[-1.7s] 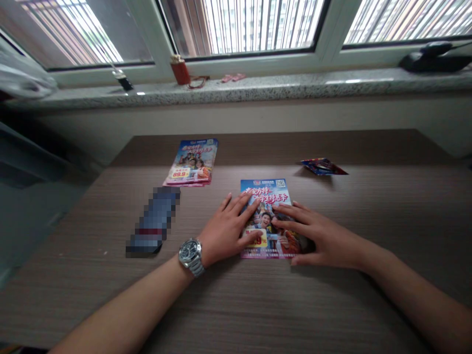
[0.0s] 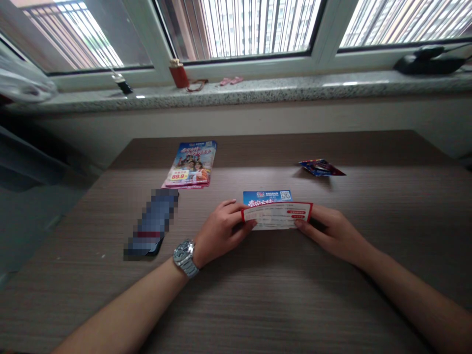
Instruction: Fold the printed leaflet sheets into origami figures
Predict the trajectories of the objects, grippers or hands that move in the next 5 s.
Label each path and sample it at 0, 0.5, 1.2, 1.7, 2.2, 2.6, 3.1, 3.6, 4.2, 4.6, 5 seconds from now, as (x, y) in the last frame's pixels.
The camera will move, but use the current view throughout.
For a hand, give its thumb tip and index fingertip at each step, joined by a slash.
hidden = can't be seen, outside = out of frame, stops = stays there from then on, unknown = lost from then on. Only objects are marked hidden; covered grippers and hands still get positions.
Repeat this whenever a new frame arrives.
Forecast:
colorful printed leaflet sheet: (273, 211) (273, 215) (274, 222) (273, 226) (272, 225) stops
left hand: (254, 224)/(258, 221) (255, 221)/(254, 189) (256, 231)/(263, 205) (257, 224)/(258, 204) (258, 221)/(257, 206) (256, 216)/(256, 207) (254, 213)/(255, 205) stops
right hand: (297, 224)/(287, 219) (291, 219)/(288, 197) (290, 217)/(285, 210) (286, 221)/(283, 205) (284, 217)/(284, 206) (284, 217)/(284, 206) (283, 214)/(285, 206) stops

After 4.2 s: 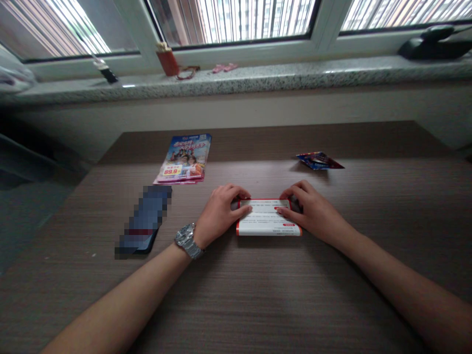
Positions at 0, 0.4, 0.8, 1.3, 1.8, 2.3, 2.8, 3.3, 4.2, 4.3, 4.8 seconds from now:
left hand: (250, 208)/(250, 200) (250, 208)/(250, 201) (249, 208)/(250, 201) (250, 207)/(262, 205) (271, 252)/(275, 225) (267, 250)/(274, 224) (266, 249)/(273, 224) (265, 257)/(275, 225) stops
right hand: (280, 208)/(282, 202) (279, 208)/(282, 202) (280, 208)/(282, 202) (279, 208)/(282, 202) (280, 208)/(283, 201) (280, 208)/(282, 201) (280, 208)/(282, 202) (281, 208)/(282, 202) (284, 283)/(269, 242) (284, 283)/(270, 242) (301, 287)/(284, 245)

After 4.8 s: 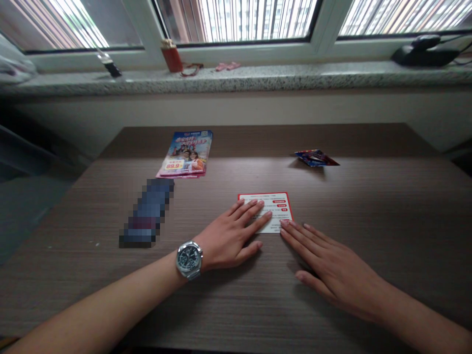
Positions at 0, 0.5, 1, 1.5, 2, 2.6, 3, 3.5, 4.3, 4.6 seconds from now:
colorful printed leaflet sheet: (265, 212) (268, 194) (268, 194) (268, 194) (268, 195) (263, 200) (263, 208) (263, 208) (263, 208) (260, 206)
left hand: (261, 246)/(273, 216) (265, 221)/(274, 197) (262, 229)/(277, 210) (245, 225)/(260, 212) (235, 223)/(251, 216) (238, 230)/(252, 218) (260, 237)/(273, 220) (271, 236)/(284, 223) (274, 246)/(287, 230) (272, 239)/(284, 223)
right hand: (297, 273)/(282, 235) (290, 237)/(277, 214) (288, 234)/(276, 212) (289, 234)/(277, 213) (289, 233)/(277, 213) (288, 222)/(280, 211) (286, 214)/(278, 212) (283, 205)/(280, 206) (277, 182)/(278, 185) (277, 186)/(277, 188)

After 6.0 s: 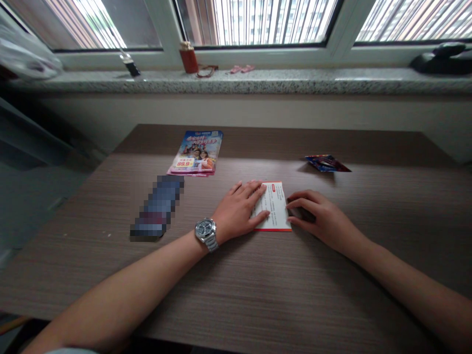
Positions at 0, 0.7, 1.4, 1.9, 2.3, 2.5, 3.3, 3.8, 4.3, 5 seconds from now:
right hand: (291, 216)/(287, 210) (294, 230)/(283, 212) (290, 225)/(279, 208) (293, 223)/(282, 206) (292, 224)/(283, 206) (292, 227)/(284, 207) (292, 227)/(285, 212) (299, 219)/(290, 218) (298, 219)/(294, 217) (297, 213)/(296, 213)

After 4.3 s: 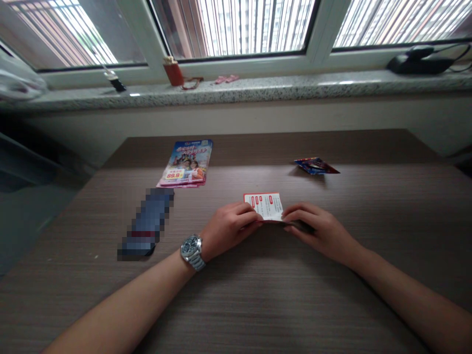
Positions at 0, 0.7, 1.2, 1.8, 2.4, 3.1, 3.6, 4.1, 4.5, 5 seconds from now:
left hand: (260, 224)/(261, 224) (260, 222)/(265, 208) (258, 215)/(264, 198) (258, 214)/(260, 201) (262, 218)/(264, 207) (259, 218)/(263, 206) (258, 217)/(263, 205) (258, 212)/(260, 202) stops
right hand: (289, 227)/(285, 225) (288, 220)/(287, 220) (286, 218)/(285, 223) (284, 215)/(279, 206) (283, 216)/(279, 204) (280, 213)/(280, 206) (279, 213)/(276, 207) (281, 211)/(280, 204) stops

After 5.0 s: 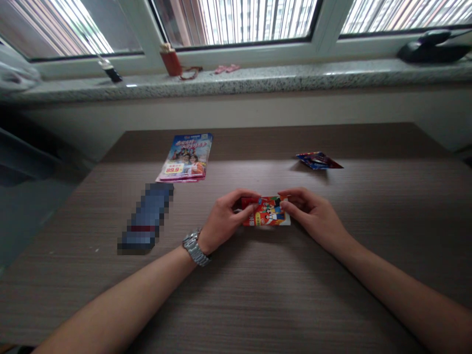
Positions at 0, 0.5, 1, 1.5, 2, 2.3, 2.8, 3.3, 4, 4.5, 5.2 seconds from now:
left hand: (259, 208)/(260, 199) (259, 207)/(260, 199) (260, 207)/(259, 200) (258, 207)/(260, 199) (257, 207)/(260, 201) (257, 207)/(261, 202) (257, 204)/(260, 201) (257, 204)/(261, 201) (258, 208)/(266, 203) (256, 211)/(270, 202) (259, 216)/(270, 205)
right hand: (281, 203)/(279, 197) (283, 201)/(277, 197) (283, 201)/(278, 196) (283, 201)/(280, 199) (284, 202)/(279, 201) (283, 202)/(278, 202) (280, 202)/(276, 203) (279, 202)/(276, 201) (279, 203)/(276, 203) (279, 204)/(276, 206) (280, 224)/(269, 212)

